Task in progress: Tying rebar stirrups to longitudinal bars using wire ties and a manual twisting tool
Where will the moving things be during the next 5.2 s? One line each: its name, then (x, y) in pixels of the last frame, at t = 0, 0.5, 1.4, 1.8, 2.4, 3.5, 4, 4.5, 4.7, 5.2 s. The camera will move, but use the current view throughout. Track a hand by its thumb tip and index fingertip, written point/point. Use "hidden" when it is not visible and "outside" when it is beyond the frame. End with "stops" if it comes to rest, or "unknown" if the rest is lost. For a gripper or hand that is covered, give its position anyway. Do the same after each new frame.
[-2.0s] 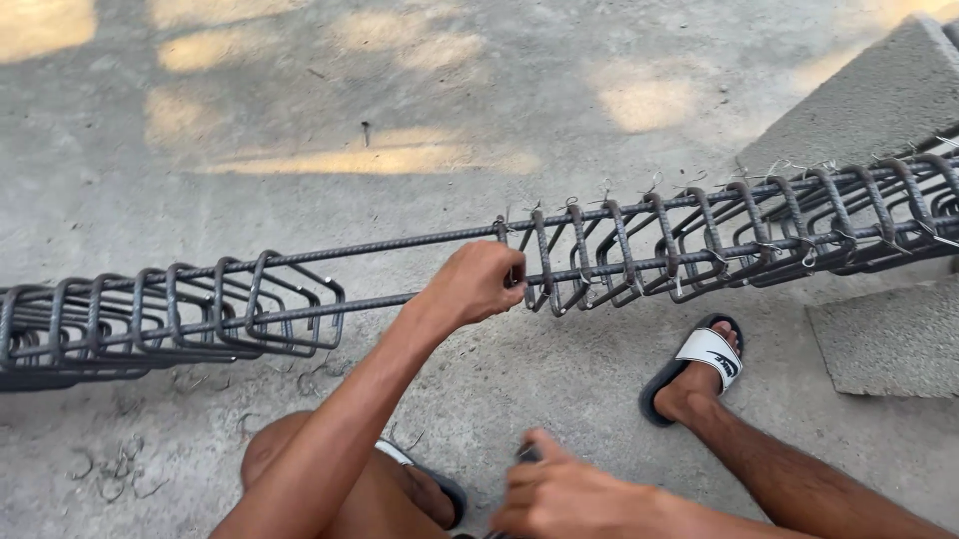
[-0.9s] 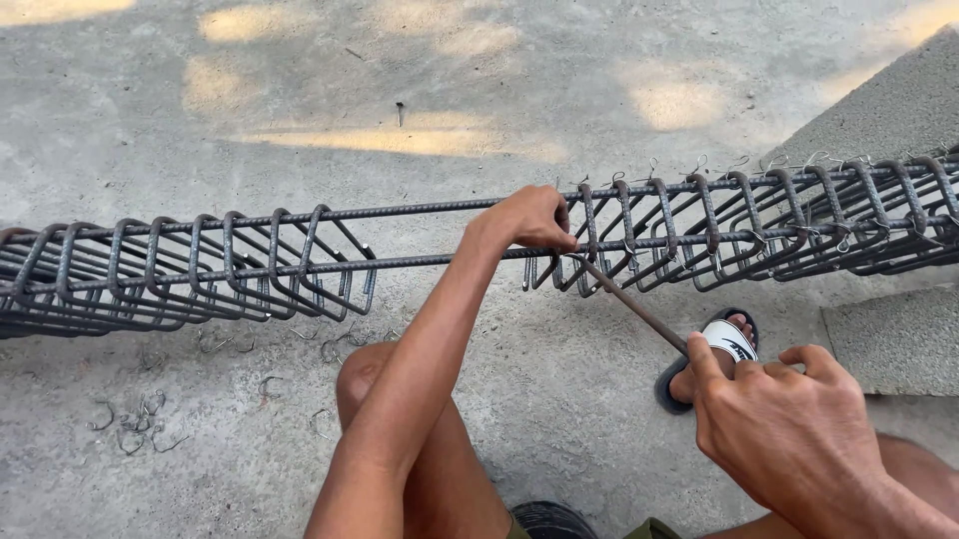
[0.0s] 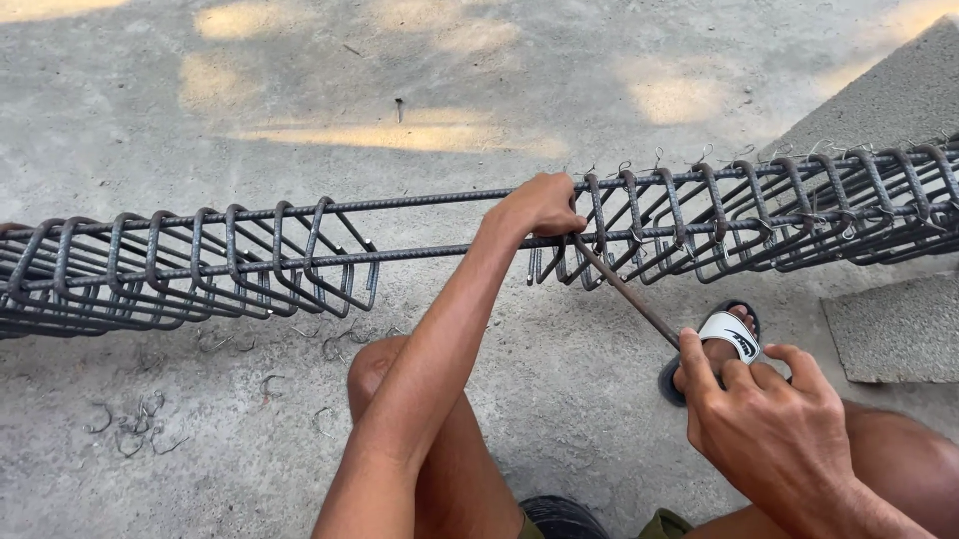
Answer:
hooked metal wire twisting tool: (635, 302) (636, 305) (621, 347) (605, 351) (643, 334) (630, 358) (593, 355) (506, 295) (514, 265) (540, 255)
thin wire tie: (574, 235) (564, 240) (558, 239) (551, 237) (553, 240) hidden (548, 237) stops
left hand: (575, 228)/(561, 229) (568, 232)/(550, 229) (555, 223)/(540, 218) (550, 219)/(536, 216) (551, 225)/(533, 227) (562, 242)/(539, 234) (559, 197)/(525, 211) (519, 156)/(498, 180) (516, 155)/(498, 167) (523, 159)/(509, 171)
right hand: (701, 381)/(697, 329) (709, 377)/(701, 339) (654, 406)/(633, 385) (639, 404)/(611, 387) (689, 387)/(675, 369) (651, 369)/(668, 370) (641, 387)/(633, 375) (532, 358)/(521, 339) (536, 328)/(528, 312) (556, 322)/(549, 303)

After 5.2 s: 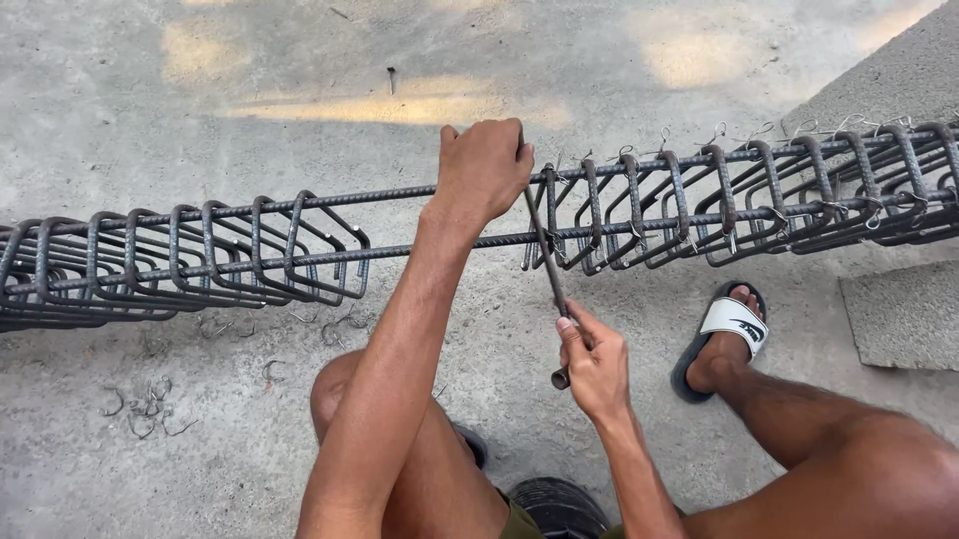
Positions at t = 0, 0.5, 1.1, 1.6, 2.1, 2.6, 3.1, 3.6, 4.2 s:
hooked metal wire twisting tool: (545, 255) (545, 261) (547, 255) (576, 251) (563, 258) (571, 251) (584, 254) (580, 259) (577, 259)
left hand: (526, 152)/(512, 164) (524, 155)/(511, 166) (525, 161)/(512, 169) (531, 236)/(519, 162) (556, 266)/(531, 167) (558, 264)/(531, 166) (550, 269)/(547, 187) (542, 232)/(530, 226) (552, 237)/(531, 205)
right hand: (562, 326)/(556, 305) (566, 329)/(559, 306) (562, 319)/(553, 297) (586, 309)/(577, 288) (567, 315)/(561, 292) (577, 310)/(569, 288) (589, 314)/(584, 292) stops

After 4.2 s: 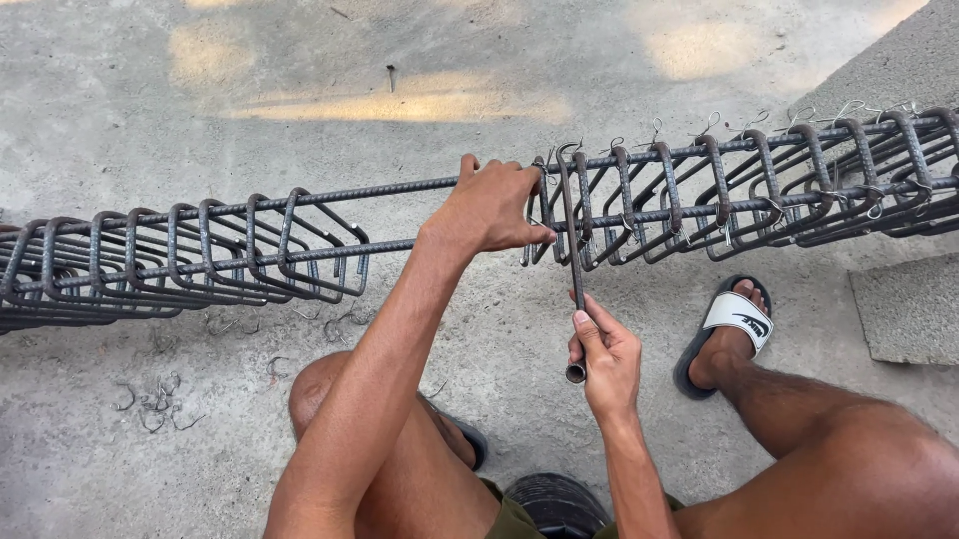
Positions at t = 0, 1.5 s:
left hand: (547, 236)/(527, 203) (560, 246)/(534, 223)

